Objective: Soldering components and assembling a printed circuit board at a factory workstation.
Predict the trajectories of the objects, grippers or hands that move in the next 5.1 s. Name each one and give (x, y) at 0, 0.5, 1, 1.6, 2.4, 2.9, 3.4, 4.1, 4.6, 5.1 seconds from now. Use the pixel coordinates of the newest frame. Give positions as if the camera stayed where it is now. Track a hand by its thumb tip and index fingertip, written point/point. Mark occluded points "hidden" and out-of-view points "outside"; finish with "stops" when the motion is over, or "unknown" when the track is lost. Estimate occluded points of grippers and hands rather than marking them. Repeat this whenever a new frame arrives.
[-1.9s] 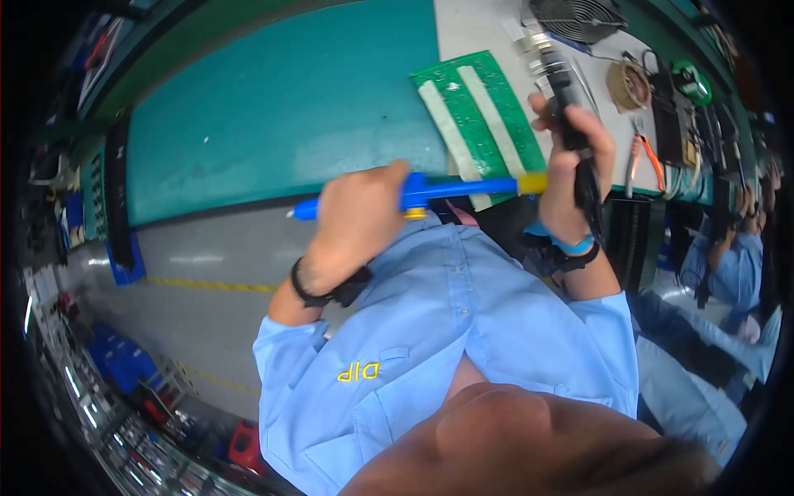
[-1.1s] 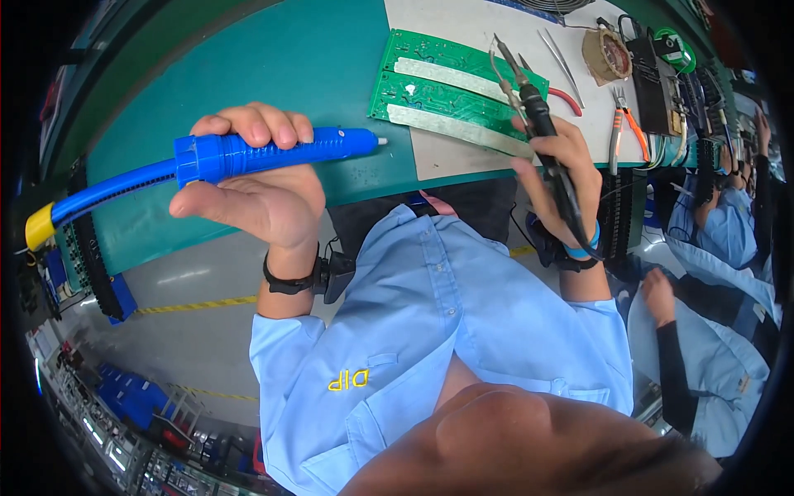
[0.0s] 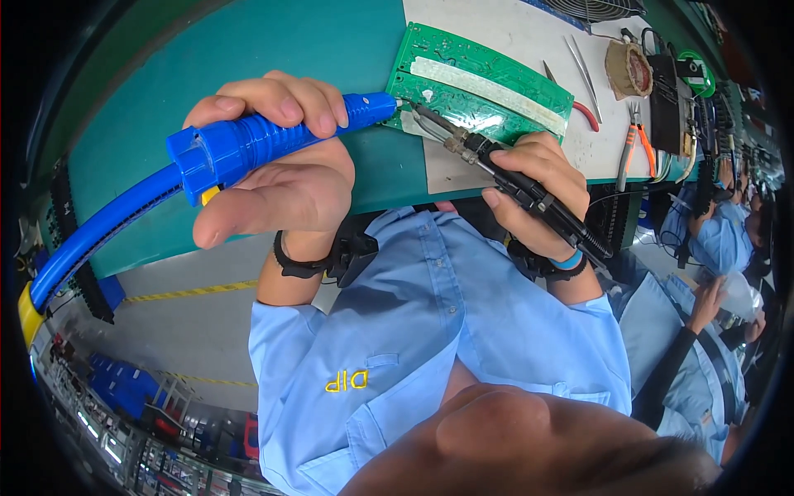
blue desoldering pump with yellow cap: (208, 155) (207, 155) (214, 150) (223, 144) (186, 121) (182, 129) stops
black soldering iron: (502, 167) (501, 166) (505, 166) (508, 169) (650, 122) (649, 92) stops
green printed circuit board: (479, 89) (479, 89) (479, 89) (479, 89) (479, 89) (481, 104) (492, 105) (516, 131) (506, 152) (443, 137)
right hand: (488, 193)/(498, 156) (486, 194)/(495, 152) (489, 194)/(497, 153) (487, 194)/(494, 153) (651, 151)/(648, 122) (637, 111)/(606, 78) (525, 169)/(575, 103) (529, 218)/(508, 115) (550, 223)/(481, 120) (451, 224)/(423, 124)

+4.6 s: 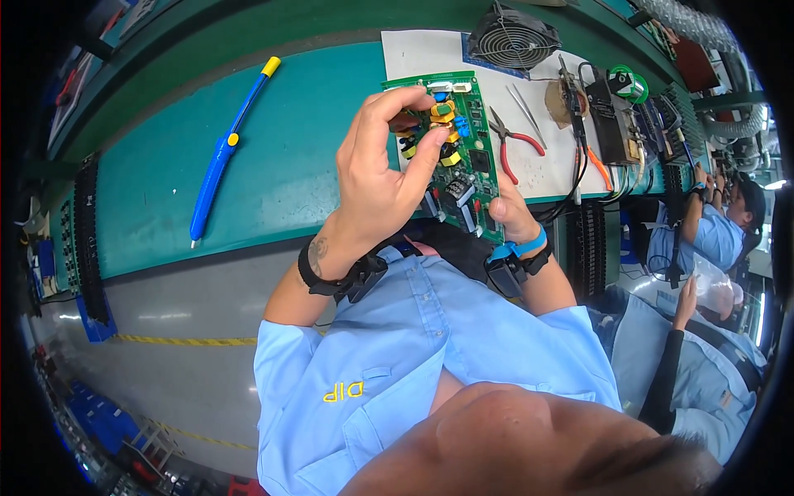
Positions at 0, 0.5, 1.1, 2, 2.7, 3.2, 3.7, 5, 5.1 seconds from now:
green printed circuit board: (452, 151) (412, 146) (405, 151) (387, 170) stops
metal tweezers: (526, 114) (526, 114) (526, 114) hidden (439, 175) hidden hidden hidden hidden
left hand: (441, 135)/(421, 93) (421, 137)/(368, 83) (398, 152)/(403, 96) (399, 195)/(402, 146) (401, 195)/(400, 143) stops
right hand: (497, 203)/(444, 151) (422, 215)/(402, 155) (535, 168)/(543, 141) (518, 113)/(516, 109) (458, 182)/(464, 178) (457, 176)/(464, 172) (454, 178)/(462, 173) (447, 161)/(448, 154) (455, 161)/(454, 153)

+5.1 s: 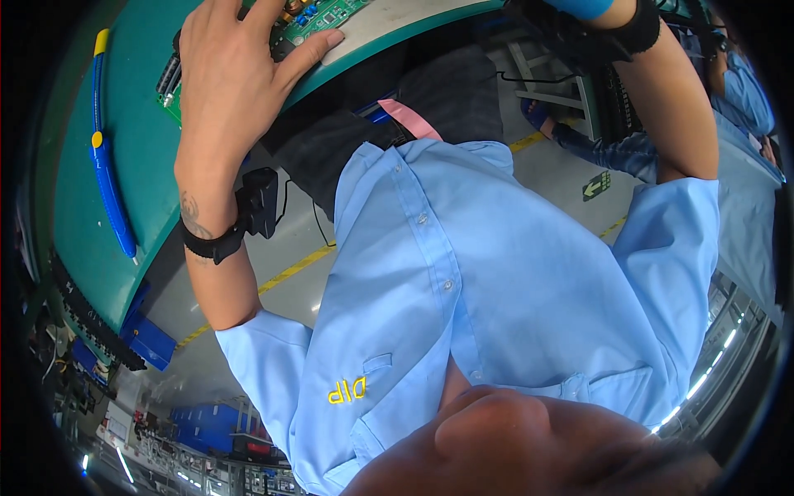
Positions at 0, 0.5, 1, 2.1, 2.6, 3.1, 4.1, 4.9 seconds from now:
green printed circuit board: (288, 25) (288, 25) (288, 25) (288, 25) (243, 14) (225, 25) (230, 29) (230, 29)
orange-handled cutters: outside outside outside hidden (481, 23) (368, 77) (370, 58) (380, 58)
right hand: outside outside outside (694, 18)/(674, 6) (531, 43)/(414, 31) (417, 98)/(389, 108) (409, 78)/(398, 91) (410, 83)/(402, 93)

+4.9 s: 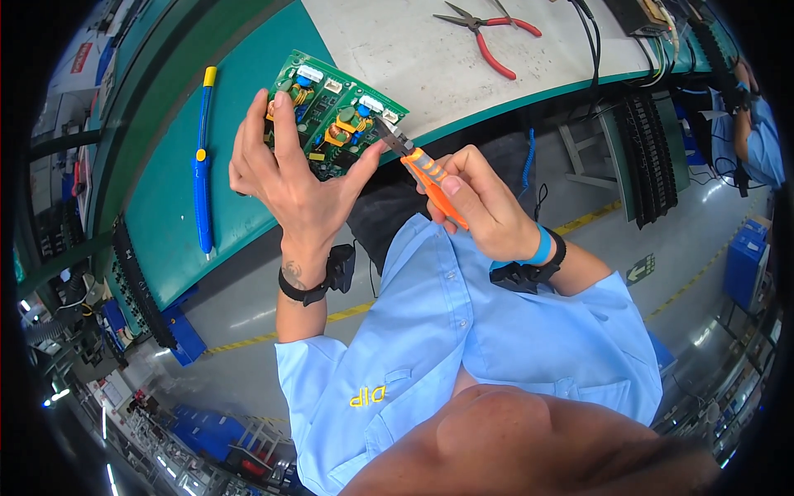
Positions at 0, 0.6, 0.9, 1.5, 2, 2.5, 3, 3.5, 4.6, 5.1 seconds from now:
metal tweezers: (500, 7) hidden hidden hidden (408, 115) (387, 116) (387, 114) hidden hidden (412, 116)
orange-handled cutters: (422, 169) (548, 53) (594, 49) (573, 67) stops
left hand: (378, 141)/(287, 90) (373, 146)/(324, 77) (383, 143)/(339, 79) (368, 121)/(357, 98) (369, 121)/(358, 95) unknown
right hand: (444, 184)/(440, 188) (541, 82)/(536, 72) (506, 57)/(509, 49) outside (436, 107)/(439, 104) (422, 107)/(430, 103) (417, 109)/(426, 103) (412, 117)/(414, 111) (406, 89)/(393, 73) (436, 94)/(412, 69)

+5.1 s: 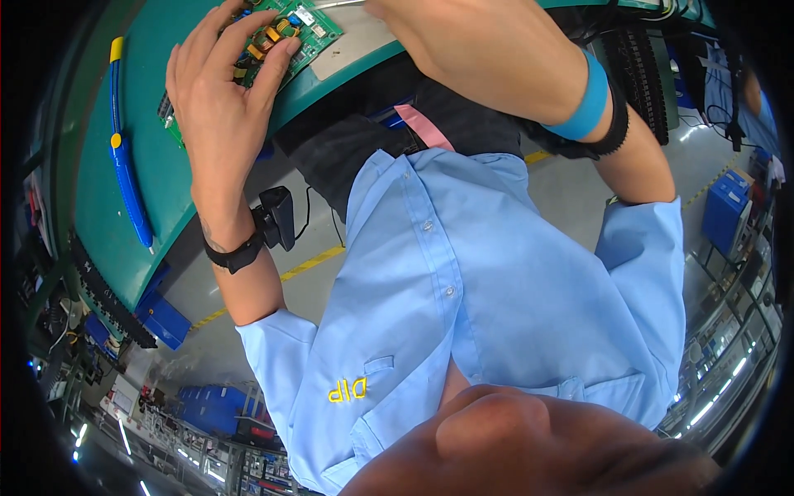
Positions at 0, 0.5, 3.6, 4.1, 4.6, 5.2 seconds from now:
metal tweezers: (347, 4) (397, 39) (393, 77) (388, 78) (386, 80) outside
left hand: (293, 41)/(277, 11) (289, 46)/(272, 20) (298, 60)/(275, 31) (298, 59)/(274, 32) unknown
right hand: outside (373, 85)/(354, 46) (350, 83)/(354, 41) (355, 82)/(361, 39) (359, 75)/(367, 33) (400, 30)/outside

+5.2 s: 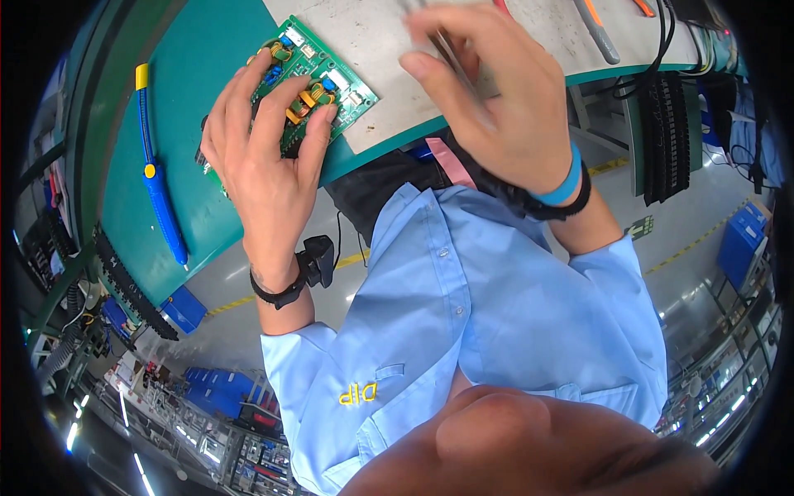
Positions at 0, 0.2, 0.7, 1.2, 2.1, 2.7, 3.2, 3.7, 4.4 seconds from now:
metal tweezers: (449, 60) outside outside outside outside outside hidden hidden hidden
red-handled needle-nose pliers: (501, 5) (501, 5) (501, 5) outside (412, 120) (409, 122) (402, 132) (408, 131) (417, 131)
left hand: (329, 108)/(307, 82) (325, 109)/(303, 83) (336, 95)/(279, 49) (335, 100)/(274, 38) (341, 104)/(281, 39) stops
right hand: (427, 87)/(440, 38) (438, 54)/(452, 12) (490, 35)/outside outside (433, 123)/(439, 79) (415, 135)/(408, 95) (410, 131)/(428, 104) unknown

